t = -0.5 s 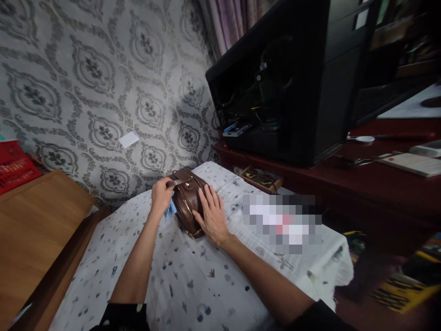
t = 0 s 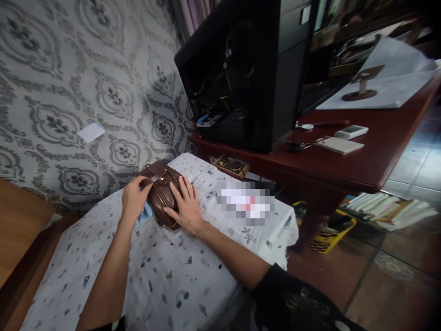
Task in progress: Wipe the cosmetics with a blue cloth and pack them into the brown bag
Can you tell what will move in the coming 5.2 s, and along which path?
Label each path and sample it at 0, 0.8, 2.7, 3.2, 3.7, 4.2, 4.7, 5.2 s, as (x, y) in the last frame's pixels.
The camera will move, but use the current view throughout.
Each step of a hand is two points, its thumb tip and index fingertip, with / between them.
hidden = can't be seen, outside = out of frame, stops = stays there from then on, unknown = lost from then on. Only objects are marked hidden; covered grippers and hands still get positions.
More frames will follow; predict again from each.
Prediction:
blue cloth: (145, 213) (144, 224) (113, 237) stops
left hand: (151, 182)/(150, 181) (149, 226)/(148, 220) unknown
right hand: (164, 208)/(169, 183) (166, 206)/(169, 183) (163, 208)/(167, 185) (169, 203)/(171, 182) (172, 197)/(177, 177) (171, 202)/(177, 177) stops

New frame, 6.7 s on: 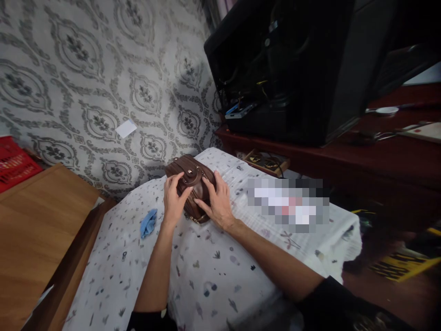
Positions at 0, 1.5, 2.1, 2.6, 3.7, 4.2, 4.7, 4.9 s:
left hand: (189, 185)/(185, 173) (198, 165)/(197, 165) (194, 178)/(190, 168) (184, 185)/(186, 185) (209, 215)/(212, 201) stops
right hand: (195, 198)/(201, 177) (192, 203)/(197, 185) (190, 204)/(198, 185) (195, 204)/(196, 191) (208, 189)/(203, 177) (205, 185)/(205, 190) (195, 206)/(199, 208) (195, 205)/(202, 209)

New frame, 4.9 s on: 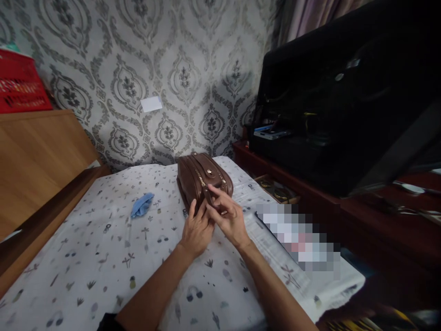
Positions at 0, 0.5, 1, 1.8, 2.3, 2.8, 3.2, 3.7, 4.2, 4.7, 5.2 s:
right hand: (208, 205)/(214, 211) (216, 205)/(217, 207) (232, 193)/(227, 190) (212, 206)/(210, 213) (230, 194)/(229, 190) (227, 193)/(225, 193) (213, 206)/(216, 213) (222, 199)/(219, 199) (232, 191)/(227, 203) (234, 189)/(234, 204) (214, 199)/(212, 198)

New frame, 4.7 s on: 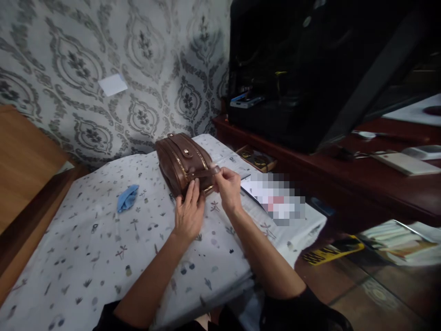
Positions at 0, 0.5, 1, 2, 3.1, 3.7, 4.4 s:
right hand: (210, 164)/(213, 179) (192, 178)/(190, 177) (188, 174)/(195, 169) (186, 176)/(189, 168) (186, 179)/(187, 179) (190, 184)/(191, 179) (198, 184)/(195, 172)

